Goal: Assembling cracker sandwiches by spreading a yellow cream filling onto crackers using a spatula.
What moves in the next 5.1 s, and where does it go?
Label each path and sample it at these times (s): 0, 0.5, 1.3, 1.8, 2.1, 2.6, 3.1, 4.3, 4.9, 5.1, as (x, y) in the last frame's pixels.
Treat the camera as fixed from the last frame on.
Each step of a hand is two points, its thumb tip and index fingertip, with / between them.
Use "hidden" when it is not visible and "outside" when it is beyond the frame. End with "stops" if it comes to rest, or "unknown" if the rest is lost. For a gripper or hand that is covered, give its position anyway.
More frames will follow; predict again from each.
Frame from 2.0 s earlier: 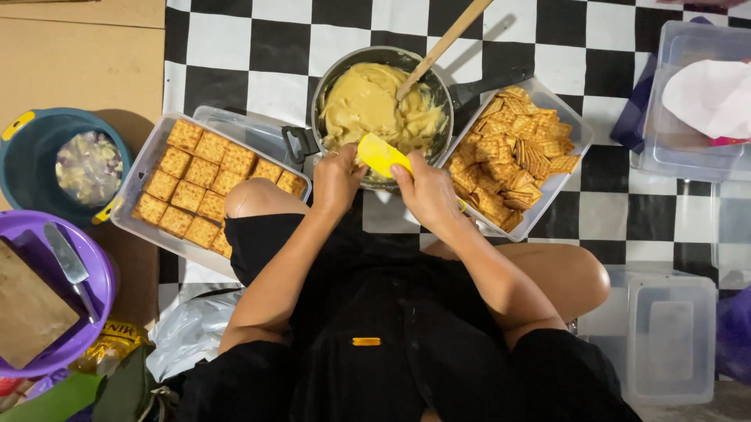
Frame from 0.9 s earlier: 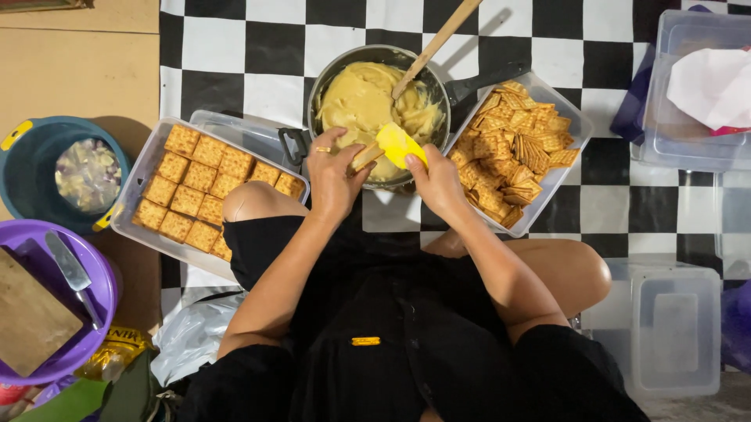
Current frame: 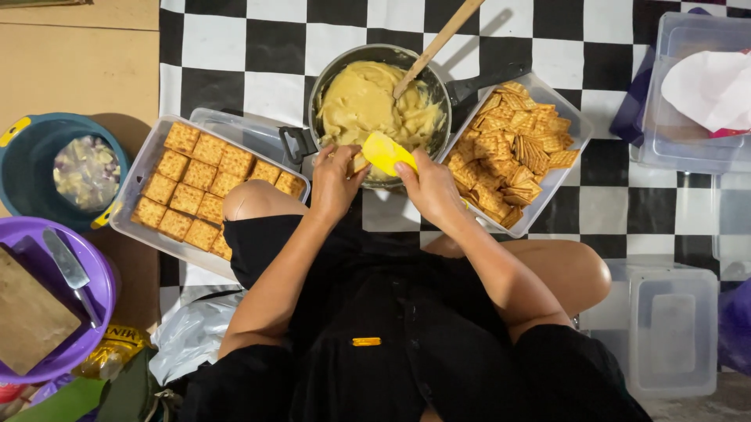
yellow plastic spatula: (393, 157) (425, 155) (393, 161) (409, 153) (411, 151) (401, 153) (404, 156) (434, 159) (393, 162) (393, 164)
cream-filled cracker sandwich: (359, 162) (348, 154) (361, 169) (368, 166) (371, 161) (375, 172) (369, 167) (347, 157) (360, 168) (359, 171)
left hand: (369, 170)/(357, 151) (362, 150)/(345, 147) (374, 174)/(366, 157) (380, 174)/(371, 157) (384, 170)/(373, 155) (387, 189)/(373, 164) (383, 173)/(373, 157) (365, 157)/(349, 151) (375, 170)/(361, 157) (376, 171)/(365, 157)
right hand: (397, 167)/(410, 172) (429, 160)/(438, 165) (400, 171)/(415, 174) (415, 163)/(430, 170) (415, 160)/(430, 167) (406, 161)/(420, 170) (409, 165)/(425, 172) (440, 165)/(450, 171) (399, 171)/(417, 172) (398, 173)/(415, 171)

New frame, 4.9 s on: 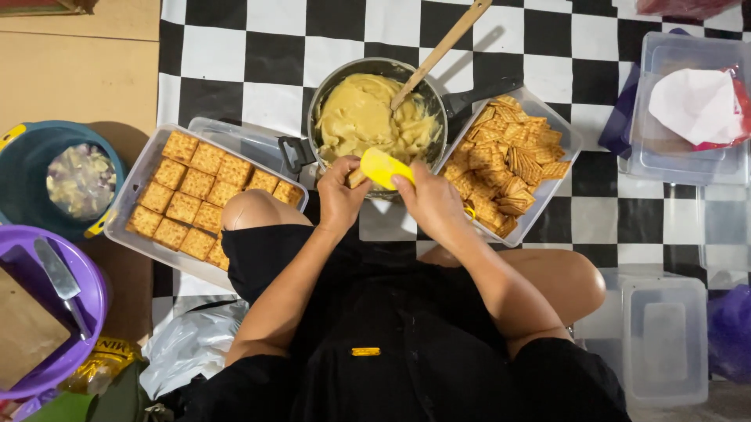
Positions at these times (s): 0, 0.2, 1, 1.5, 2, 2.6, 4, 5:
yellow plastic spatula: (390, 171) (389, 174) (453, 176) (394, 168) (394, 169) (432, 162) (450, 171) (409, 159)
left hand: (372, 179)/(358, 166) (373, 180)/(362, 166) (370, 183)/(350, 169) (375, 181)/(365, 168) (376, 181)/(365, 165) (364, 165)/(347, 163) (379, 178)/(348, 150) (382, 179)/(371, 164)
right hand: (395, 180)/(412, 181) (395, 182)/(411, 180) (460, 178)/(468, 183) (398, 173)/(412, 183) (398, 176)/(414, 182) (436, 168)/(443, 175) (454, 176)/(467, 185) (413, 168)/(427, 174)

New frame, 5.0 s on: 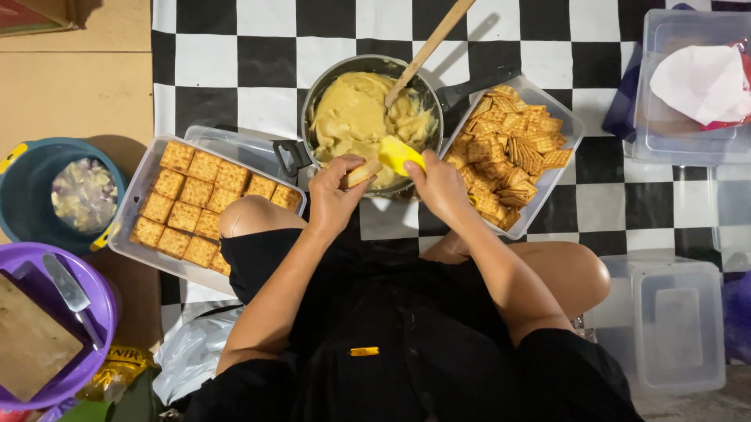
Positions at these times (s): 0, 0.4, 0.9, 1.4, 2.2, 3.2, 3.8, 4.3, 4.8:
yellow plastic spatula: (404, 157) (441, 162) (397, 168) (413, 156) (416, 159) (430, 149) (413, 150) (402, 161) (426, 149)
cream-filled cracker sandwich: (361, 173) (356, 171) (355, 177) (368, 182) (350, 172) (353, 178) (340, 180) (339, 176) (314, 167)
left hand: (374, 179)/(362, 165) (368, 176)/(354, 162) (367, 180)/(357, 168) (378, 187)/(367, 174) (361, 178)/(352, 165) (360, 181)/(343, 164) (355, 187)/(339, 166) (350, 176)/(341, 168) (301, 152)/(309, 156)
right hand: (407, 165)/(423, 170) (445, 168)/(455, 174) (400, 177)/(417, 183) (415, 164)/(432, 170) (417, 166)/(432, 170) (434, 156)/(444, 165) (419, 156)/(422, 176) (404, 166)/(420, 176) (429, 155)/(438, 164)

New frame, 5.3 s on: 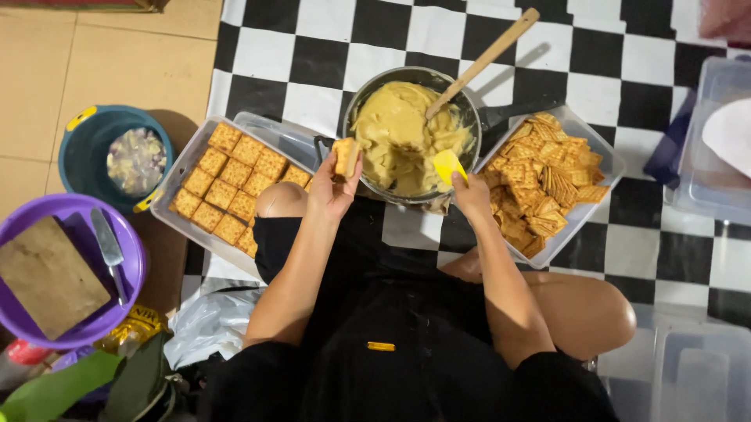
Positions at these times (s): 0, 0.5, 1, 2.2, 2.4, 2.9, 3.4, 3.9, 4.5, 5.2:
yellow plastic spatula: (451, 169) (452, 168) (463, 171) (493, 179) (554, 153) (616, 134) (608, 128) (495, 166) (463, 193) (438, 162)
cream-filled cracker sandwich: (345, 158) (300, 129) (224, 155) hidden hidden hidden hidden hidden hidden hidden
square cracker: hidden hidden hidden hidden hidden hidden hidden (427, 204) (380, 190) (388, 177)
left hand: (331, 150)/(341, 150) (316, 131)/(289, 124) (227, 152)/(221, 157) (306, 189)/(308, 191) (302, 158)/(283, 158) (497, 205)/(493, 202) (497, 178)/(500, 166) (424, 202)/(424, 201) (381, 193)/(374, 177) (383, 178)/(385, 172)
right hand: (454, 174)/(460, 185) (459, 173)/(464, 189) (471, 176)/(476, 194) (500, 192)/(505, 192) (560, 162)/(570, 149) (620, 140)/(626, 151) (617, 136)/(622, 142) (510, 174)/(515, 180) (466, 180)/(470, 182) (441, 177)/(439, 181)

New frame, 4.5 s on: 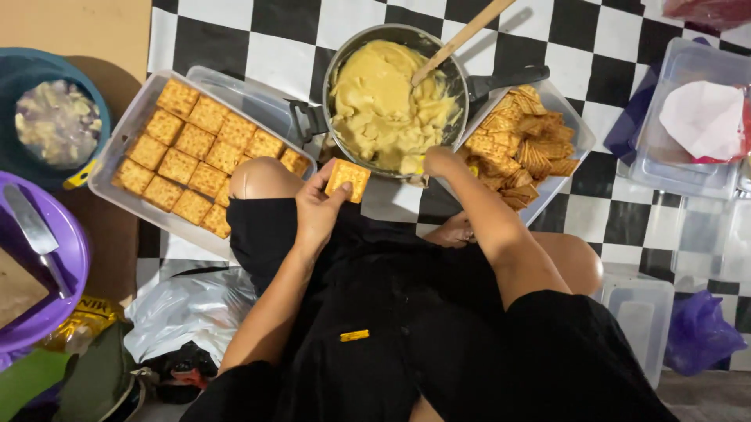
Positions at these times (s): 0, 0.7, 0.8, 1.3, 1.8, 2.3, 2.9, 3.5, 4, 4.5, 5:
yellow plastic spatula: (427, 176) (415, 156) (408, 164) (402, 185) (409, 149) (375, 165) (356, 159) (359, 112) (375, 157) (377, 164) (377, 164)
square cracker: (347, 181) (356, 166) (371, 167) (369, 178) (331, 161) (268, 155) (266, 152) (280, 143) (349, 149) stops
left hand: (349, 185)/(339, 165) (351, 168)/(352, 160) (352, 166)/(362, 160) (345, 162)/(365, 164) (298, 150)/(323, 148) (236, 152)/(258, 148) (237, 151)/(256, 143) (247, 145)/(265, 139) (323, 131)/(341, 127) stops
right hand: (431, 162)/(434, 164) (418, 173)/(414, 175) (412, 181)/(413, 179) (422, 191)/(419, 182) (428, 160)/(427, 154) (375, 164)/(386, 170) (360, 156)/(363, 168) (361, 119)/(367, 115) (393, 172)/(389, 154) (399, 174)/(401, 164) (402, 165)/(404, 161)

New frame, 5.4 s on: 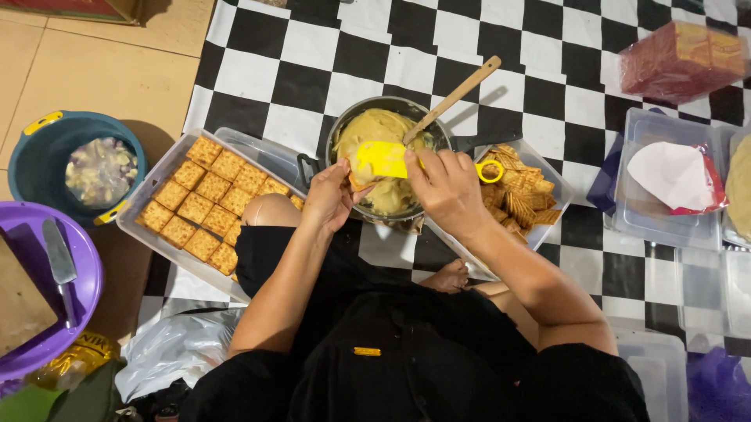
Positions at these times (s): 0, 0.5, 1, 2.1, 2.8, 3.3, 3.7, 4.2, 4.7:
yellow plastic spatula: (390, 161) (387, 159) (389, 154) (401, 157) (409, 182) (443, 167) (415, 185) (414, 188) (434, 168)
square cracker: (364, 173) (362, 172) (362, 172) (360, 166) (376, 185) (367, 182) (367, 189) (379, 199) (352, 161)
left hand: (341, 160)/(355, 161) (339, 160)/(352, 160) (338, 162)/(352, 161) (334, 158)/(348, 156) (355, 171)/(369, 170) (343, 168)/(356, 168) (346, 176)/(357, 177) (361, 176)/(377, 177) (324, 153)/(341, 149)
right hand: (410, 158)/(410, 154) (411, 158)/(406, 150) (415, 157)/(411, 150) (427, 160)/(426, 157) (426, 185)/(420, 177) (465, 180)/(460, 172) (423, 197)/(424, 196) (435, 186)/(429, 177) (451, 183)/(450, 182)

